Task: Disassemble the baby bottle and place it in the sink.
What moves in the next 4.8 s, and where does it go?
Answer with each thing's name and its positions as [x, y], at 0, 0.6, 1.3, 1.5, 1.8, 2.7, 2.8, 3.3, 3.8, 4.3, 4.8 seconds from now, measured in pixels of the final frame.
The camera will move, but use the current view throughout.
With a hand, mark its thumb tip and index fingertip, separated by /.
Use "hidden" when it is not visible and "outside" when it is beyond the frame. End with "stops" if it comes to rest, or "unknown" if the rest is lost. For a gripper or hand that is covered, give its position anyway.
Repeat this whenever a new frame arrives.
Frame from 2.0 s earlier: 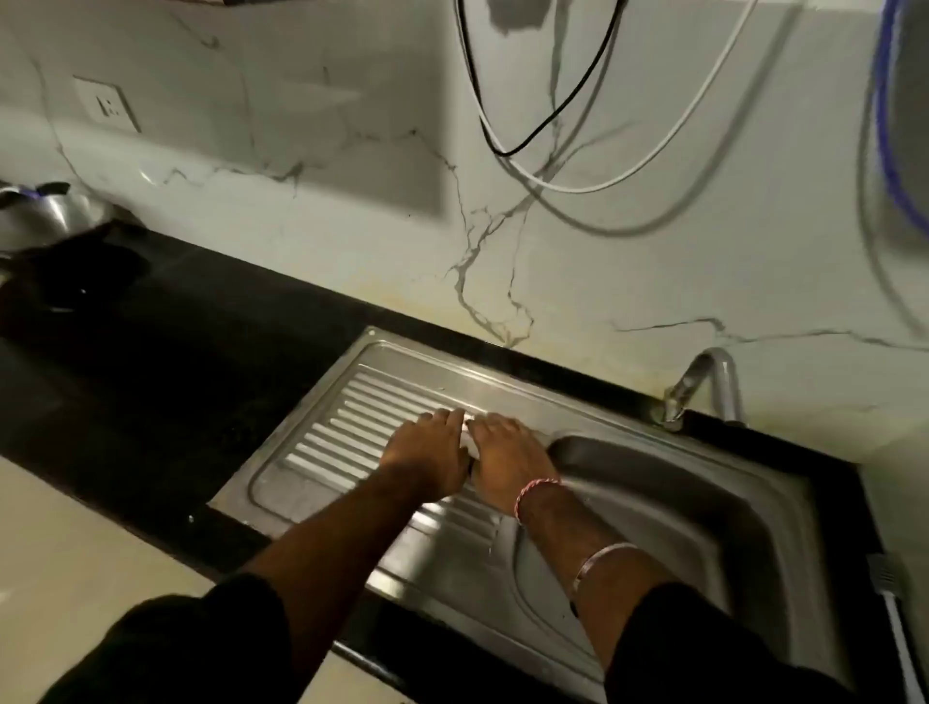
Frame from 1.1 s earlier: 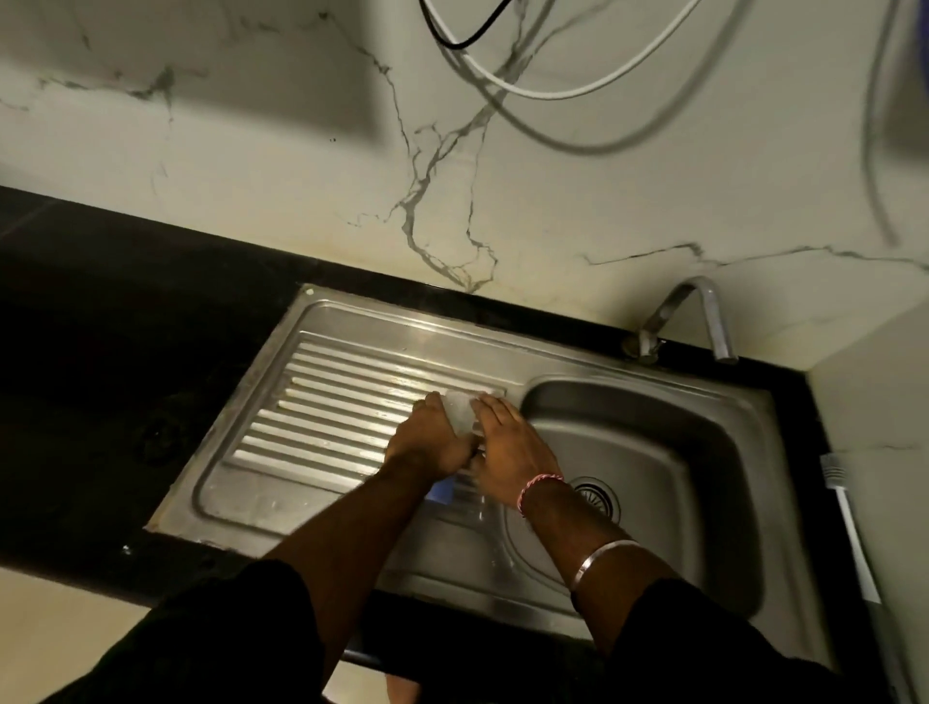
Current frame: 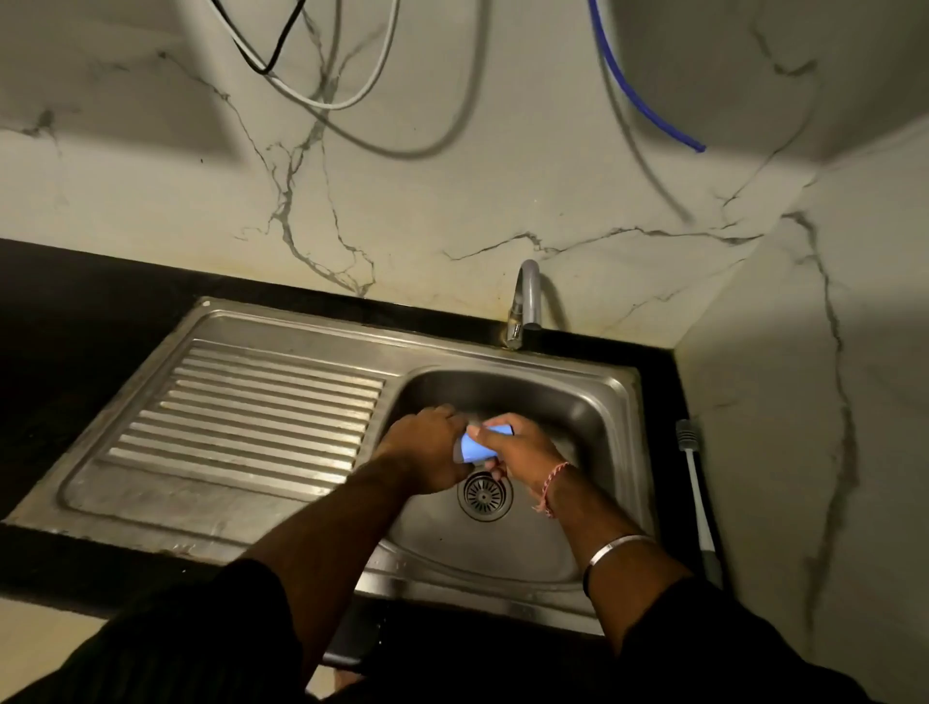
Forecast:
clear baby bottle body: [451, 450] hidden hidden hidden hidden hidden hidden [445, 494] [437, 493] [429, 523] [461, 502]
blue bottle cover cap: [486, 443] [462, 430] [466, 443] [470, 429] [472, 436] [493, 454] [491, 459] [506, 474] [524, 493] [516, 548] [527, 548]
blue threaded bottle ring: hidden hidden hidden hidden hidden hidden hidden [483, 481] [474, 480] [459, 514] [480, 501]
clear bottle nipple: hidden hidden hidden hidden hidden hidden hidden hidden hidden [477, 511] [498, 503]
left hand: [476, 468]/[470, 431] [451, 451]/[446, 423] [447, 460]/[448, 432] [455, 458]/[452, 426] [452, 459]/[451, 429] [472, 480]/[471, 455] [474, 486]/[473, 459] [481, 508]/[472, 503] [477, 504]/[461, 508] [451, 533]/[449, 511] [453, 521]/[463, 490]
right hand: [473, 426]/[481, 431] [471, 401]/[473, 424] [478, 418]/[474, 458] [474, 406]/[472, 424] [469, 410]/[471, 423] [494, 433]/[494, 466] [494, 438]/[497, 475] [510, 484]/[504, 470] [526, 506]/[527, 487] [508, 556]/[517, 543] [516, 501]/[514, 513]

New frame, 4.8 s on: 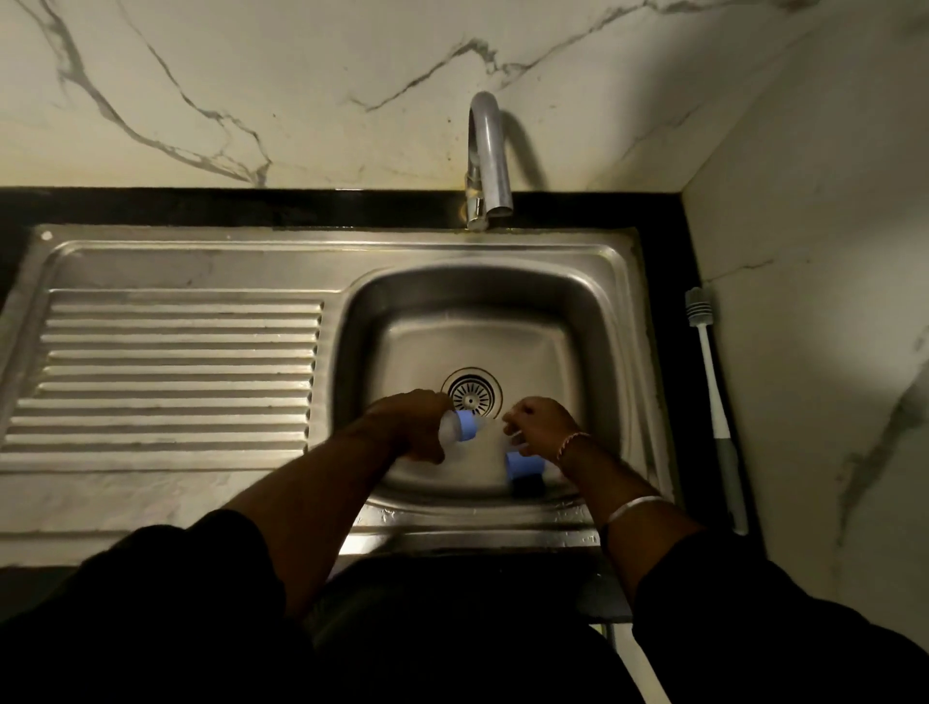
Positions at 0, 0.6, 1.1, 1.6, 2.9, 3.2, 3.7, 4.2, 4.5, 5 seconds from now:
clear baby bottle body: [444, 428] [455, 425] [465, 421] [470, 437] [437, 408] [418, 414] [420, 443] [428, 446] hidden hidden
blue threaded bottle ring: [466, 424] [481, 425] [485, 419] [492, 436] [460, 396] [469, 407] [449, 429] [452, 434] [450, 419] [439, 394]
clear bottle nipple: [486, 422] hidden hidden hidden [480, 397] [487, 400] [480, 405] [472, 411] [467, 414] [456, 396]
left hand: [438, 453]/[445, 413] [447, 438]/[459, 398] [463, 455]/[457, 424] [454, 448]/[464, 415] [439, 445]/[428, 392] [423, 445]/[416, 400] [405, 455]/[404, 424] [414, 453]/[416, 415] [428, 418]/[428, 392] [432, 360]/[449, 387]
right hand: [506, 415]/[506, 428] [477, 407]/[478, 445] [486, 381]/[489, 412] [492, 429]/[488, 463] [462, 422]/[455, 386] [472, 415]/[468, 395] [446, 436]/[449, 420] [450, 438]/[452, 423] [448, 424]/[456, 408] [446, 398]/[448, 386]

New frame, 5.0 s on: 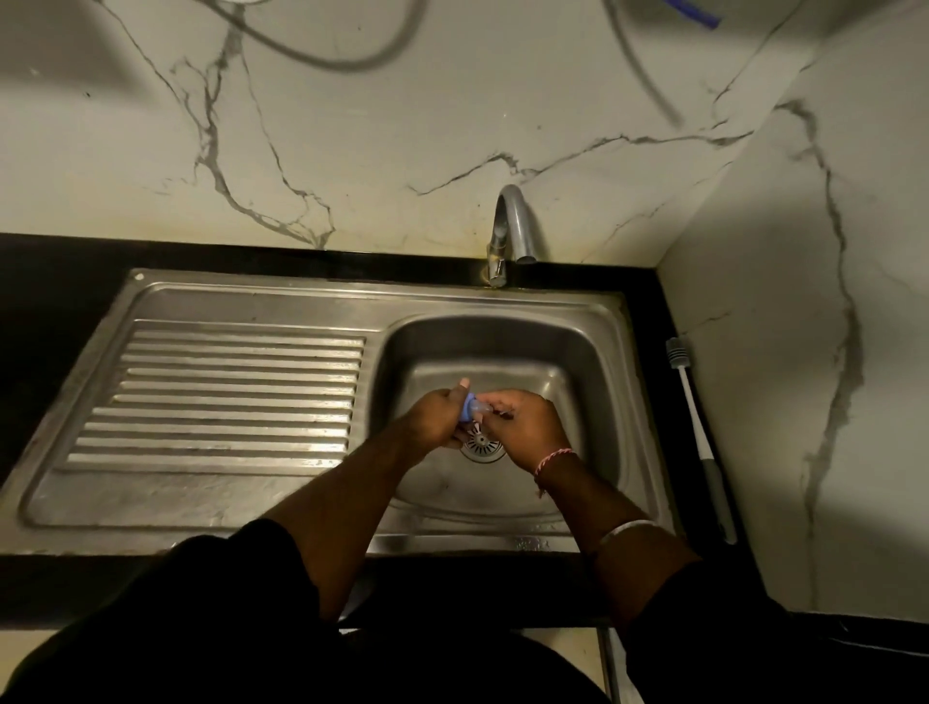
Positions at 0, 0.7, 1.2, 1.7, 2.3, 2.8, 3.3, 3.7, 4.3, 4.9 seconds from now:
blue threaded bottle ring: [469, 408] [483, 411] hidden hidden [487, 384] [496, 391] [515, 420] [507, 477] [509, 501] [515, 500]
clear bottle nipple: [483, 409] hidden hidden hidden [497, 384] [491, 400] [486, 414] hidden hidden hidden
left hand: [464, 378]/[475, 405] [479, 384]/[499, 416] [474, 376]/[494, 404] [479, 362]/[496, 393] [478, 388]/[502, 391] [502, 377]/[503, 389] [492, 421]/[484, 408] [479, 483]/[479, 461] [483, 488]/[482, 460] [488, 464]/[484, 445]
right hand: [476, 409]/[477, 401] [492, 406]/[490, 417] [493, 406]/[492, 420] [494, 393]/[483, 389] [498, 384]/[496, 375] [484, 402]/[500, 376] [506, 438]/[514, 415] [507, 484]/[510, 467] [512, 500]/[512, 475] [509, 472]/[511, 458]

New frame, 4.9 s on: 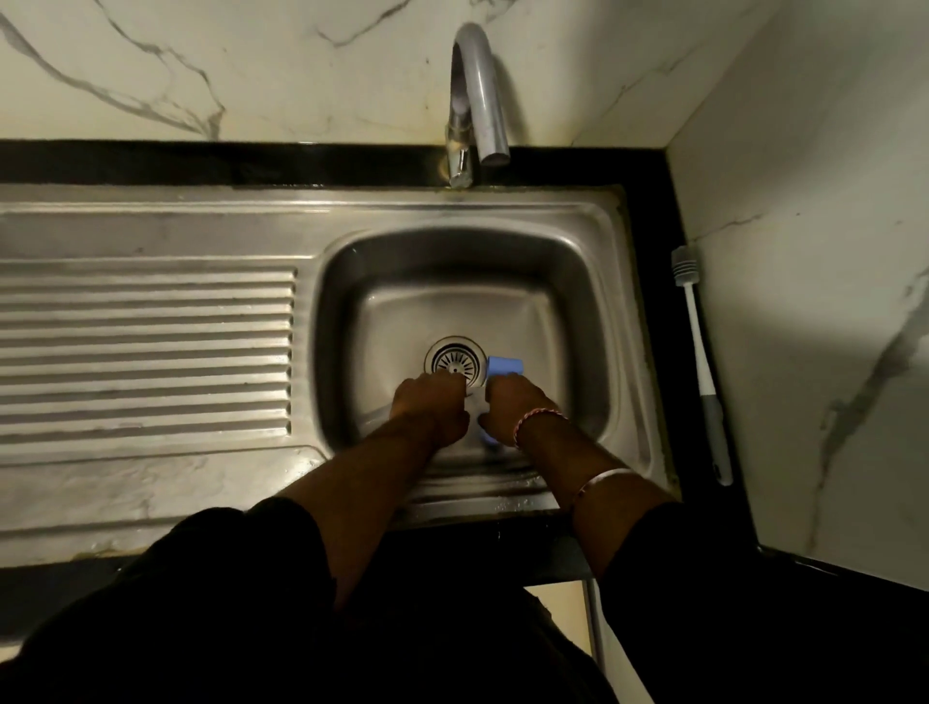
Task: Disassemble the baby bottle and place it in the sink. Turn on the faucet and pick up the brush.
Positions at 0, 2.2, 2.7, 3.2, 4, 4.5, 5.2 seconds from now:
white and grey bottle brush: [703, 370] [703, 370] [703, 370] [703, 370] [703, 370] [692, 345] [627, 333]
left hand: [462, 410]/[457, 388] [466, 167]/[464, 180] [463, 167]/[461, 185] [468, 174]/[464, 190] [536, 334]/[526, 352] [690, 363]/[686, 359] [627, 343]/[620, 335]

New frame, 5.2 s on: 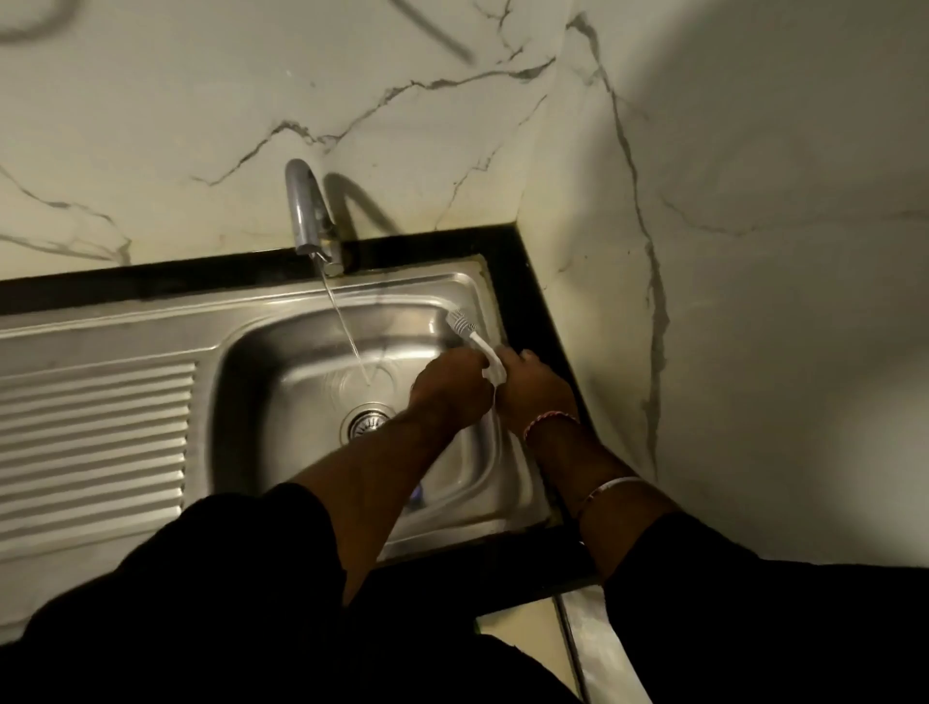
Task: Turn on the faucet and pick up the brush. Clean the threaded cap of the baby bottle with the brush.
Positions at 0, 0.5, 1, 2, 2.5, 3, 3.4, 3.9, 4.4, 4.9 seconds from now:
clear bottle nipple: hidden hidden hidden [355, 382] [349, 339] [344, 332] [344, 333] hidden hidden hidden
white and grey bottle brush: [496, 373] [469, 448] [389, 423] [372, 375] [386, 346] [375, 340] [376, 343] [448, 353] [399, 376] [406, 388]
left hand: [483, 380]/[482, 374] [377, 455]/[381, 451] [385, 453]/[377, 440] [356, 396]/[348, 388] [353, 351]/[341, 330] [346, 336]/[351, 328] [342, 330]/[349, 325] [339, 313]/[364, 323] [342, 312]/[361, 315] [347, 321]/[360, 323]
right hand: [488, 377]/[488, 359] [414, 445]/[395, 434] [405, 437]/[391, 415] [378, 388]/[369, 372] [390, 354]/[385, 343] [375, 340]/[373, 329] [379, 343]/[375, 333] [386, 337]/[378, 322] [368, 332]/[367, 350] [366, 338]/[368, 358]

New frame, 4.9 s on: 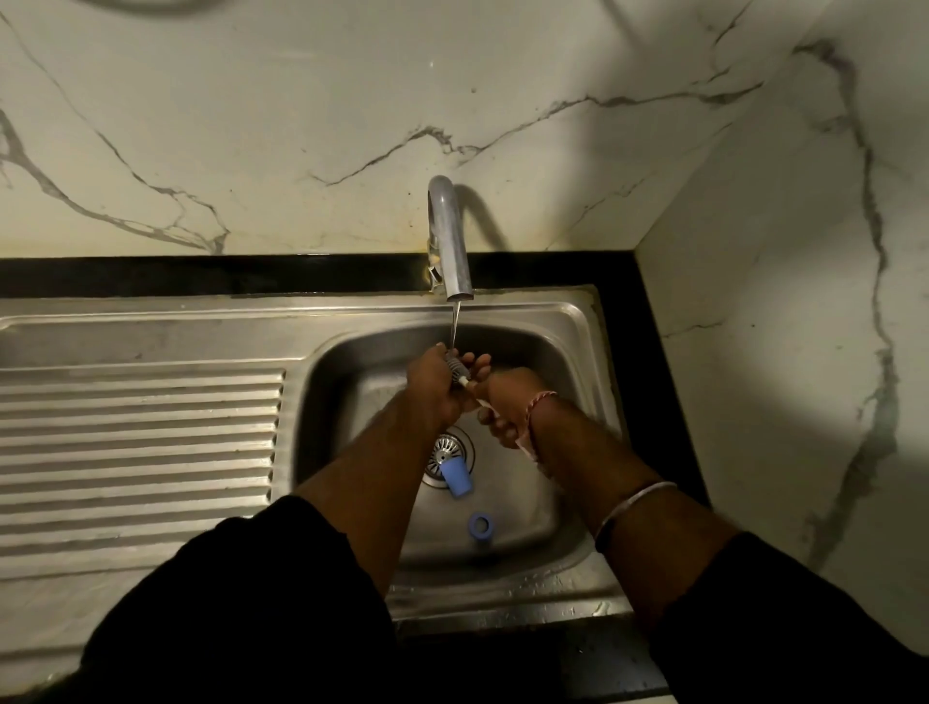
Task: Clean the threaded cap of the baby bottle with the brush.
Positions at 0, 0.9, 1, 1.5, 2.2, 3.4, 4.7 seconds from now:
white and grey bottle brush: [520, 444] [478, 379] [534, 444] [535, 461] [477, 385] [476, 383] [527, 471]

